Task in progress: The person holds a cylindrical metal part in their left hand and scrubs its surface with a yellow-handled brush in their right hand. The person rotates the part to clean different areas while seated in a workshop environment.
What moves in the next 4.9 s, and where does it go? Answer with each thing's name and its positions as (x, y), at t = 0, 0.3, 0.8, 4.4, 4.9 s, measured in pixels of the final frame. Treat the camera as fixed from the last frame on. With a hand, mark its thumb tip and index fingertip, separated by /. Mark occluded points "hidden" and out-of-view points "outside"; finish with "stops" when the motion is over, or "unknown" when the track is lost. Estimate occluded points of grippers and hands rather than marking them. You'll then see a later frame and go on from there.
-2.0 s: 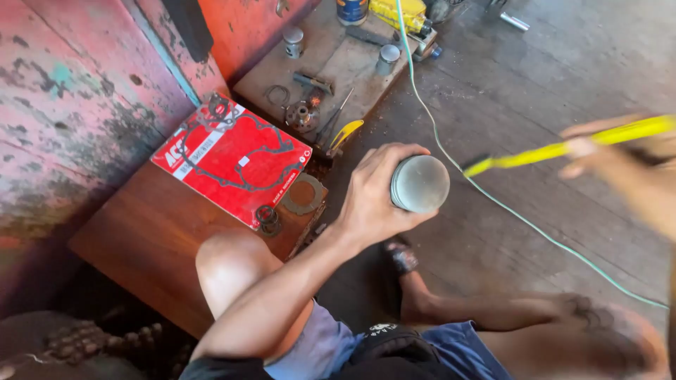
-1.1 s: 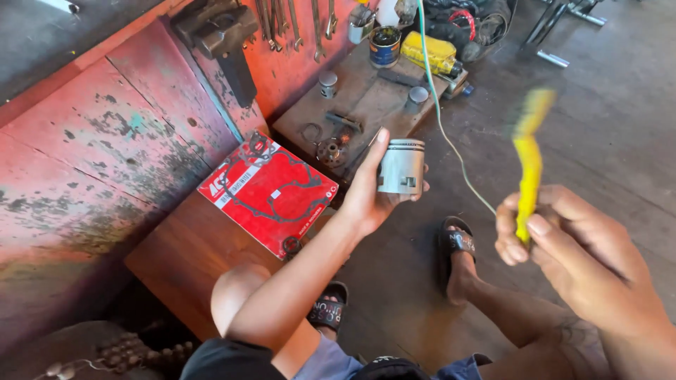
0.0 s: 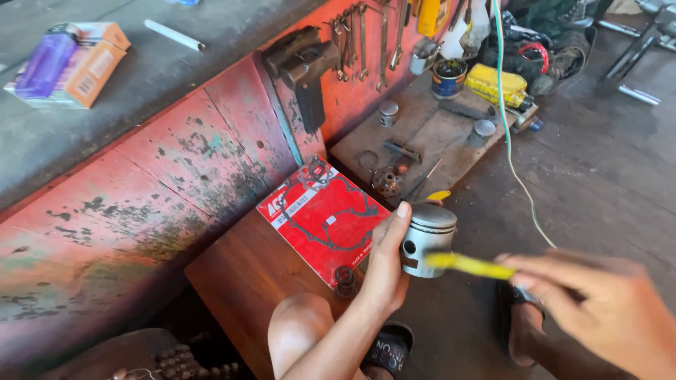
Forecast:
silver metal piston: (427, 241) (427, 244) (429, 248) (450, 248) (448, 245)
yellow-handled brush: (502, 272) (509, 249) (517, 250) hidden hidden
left hand: (410, 209)/(441, 213) (423, 217)/(446, 220) (415, 210)/(452, 217) (452, 216)/(455, 229) (456, 218)/(464, 214)
right hand: (517, 288)/(497, 268) (523, 267)/(507, 252) (532, 267)/(514, 250) unknown

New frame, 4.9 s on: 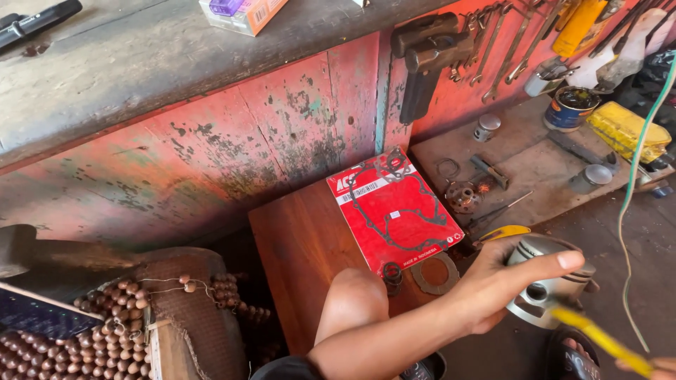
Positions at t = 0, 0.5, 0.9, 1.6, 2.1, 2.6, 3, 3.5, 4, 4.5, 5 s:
silver metal piston: (548, 283) (550, 288) (561, 295) (559, 305) (559, 307) (558, 306) (559, 309) (557, 306) (555, 314) stops
yellow-handled brush: hidden (606, 370) (627, 365) outside outside outside outside outside outside outside outside
left hand: (574, 258)/(578, 257) (576, 267)/(582, 267) (573, 259)/(589, 259) (584, 282)/(578, 279) (582, 288)/(589, 282) (579, 284)/(590, 286) (580, 281)/(596, 277) (570, 275)/(586, 279) (575, 298)/(581, 293) (559, 269)/(598, 305) (577, 300)/(583, 307)

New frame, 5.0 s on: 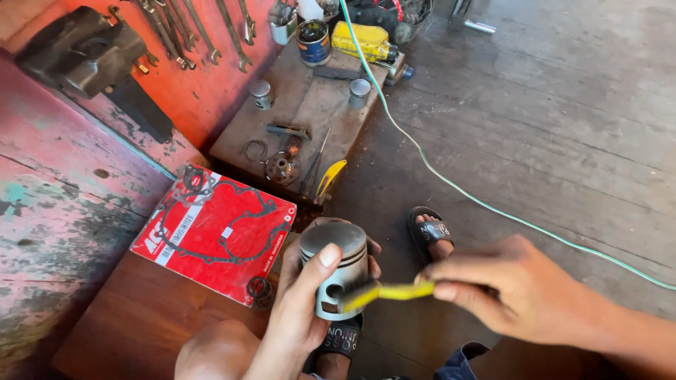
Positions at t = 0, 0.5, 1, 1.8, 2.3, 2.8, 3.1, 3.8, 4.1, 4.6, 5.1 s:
silver metal piston: (336, 268) (339, 267) (333, 272) (340, 275) (370, 280) (407, 296) (438, 304) (493, 307) (473, 294) (470, 292) (465, 304)
yellow-handled brush: (416, 290) (404, 305) (403, 302) (413, 297) (440, 260) (476, 272) (496, 296) (508, 340) (532, 290) (509, 299) (520, 315)
left hand: (336, 249)/(355, 241) (330, 238)/(365, 231) (318, 243)/(360, 234) (337, 254)/(366, 237) (411, 286)/(382, 243) (435, 288)/(425, 258) (466, 302)/(456, 272) (524, 316)/(506, 284) (500, 301)/(489, 270) (491, 305)/(487, 270) (486, 314)/(480, 276)
right hand: (439, 294)/(420, 280) (428, 308)/(419, 302) (428, 304)/(416, 301) (437, 301)/(422, 292) (461, 258)/(466, 286) (496, 269)/(499, 293) (516, 298)/(527, 308) (524, 337)/(538, 336) (548, 286)/(574, 307) (525, 299)/(516, 303) (538, 315)/(535, 319)

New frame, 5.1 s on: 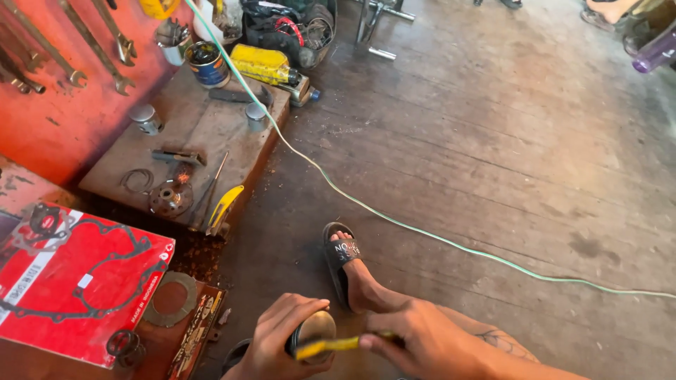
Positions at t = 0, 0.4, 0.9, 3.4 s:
silver metal piston: (311, 336) (277, 344) (186, 363) outside
yellow-handled brush: (352, 343) (335, 332) (288, 330) (361, 263)
left hand: (334, 343)/(324, 304) (306, 345)/(292, 305) (206, 351)/(213, 319) outside/(115, 339)
right hand: (361, 341)/(370, 343) (345, 332)/(366, 336) (298, 327)/(331, 331) (368, 251)/(361, 255)

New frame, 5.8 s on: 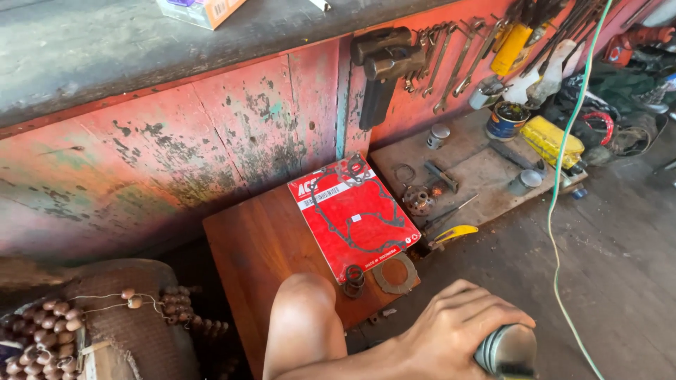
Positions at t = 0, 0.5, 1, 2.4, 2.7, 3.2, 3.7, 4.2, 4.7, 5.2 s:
left hand: (526, 372)/(528, 322) outside/(527, 326) outside/(530, 328) outside/(533, 331) outside/(531, 331) outside/(530, 334) outside/(530, 334) outside/(530, 334) outside/(525, 334) outside/(528, 333)

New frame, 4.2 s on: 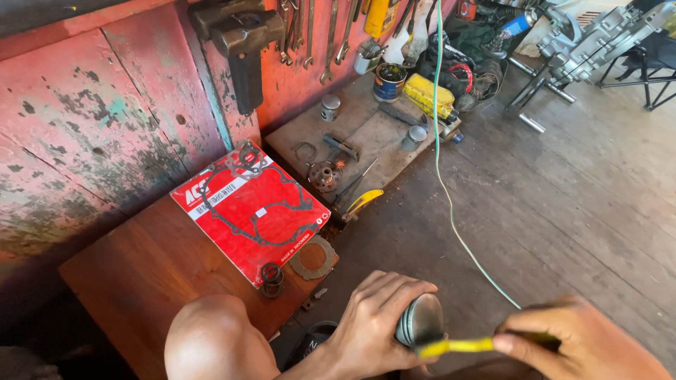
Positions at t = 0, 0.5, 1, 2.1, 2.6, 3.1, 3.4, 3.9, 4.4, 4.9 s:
silver metal piston: (419, 322) (416, 322) (417, 322) (418, 325) (410, 326) (412, 318) (411, 320) (409, 317) stops
yellow-handled brush: (486, 344) (471, 347) (482, 332) (485, 341) (484, 337) (479, 345) (487, 322) (485, 333) (481, 332) (473, 351)
left hand: (446, 345)/(432, 293) (441, 348)/(429, 293) (441, 338)/(430, 293) (448, 353)/(432, 295) (445, 348)/(428, 295) (444, 349)/(427, 290) (444, 337)/(426, 293) (440, 334)/(422, 287) stops
right hand: (495, 338)/(508, 357) (481, 340)/(512, 358) (492, 328)/(508, 350) (490, 342)/(515, 357) (491, 337)/(507, 355) (487, 344)/(497, 355) (492, 336)/(495, 349) (488, 341)/(494, 358) (485, 338)/(492, 349) (478, 346)/(484, 353)

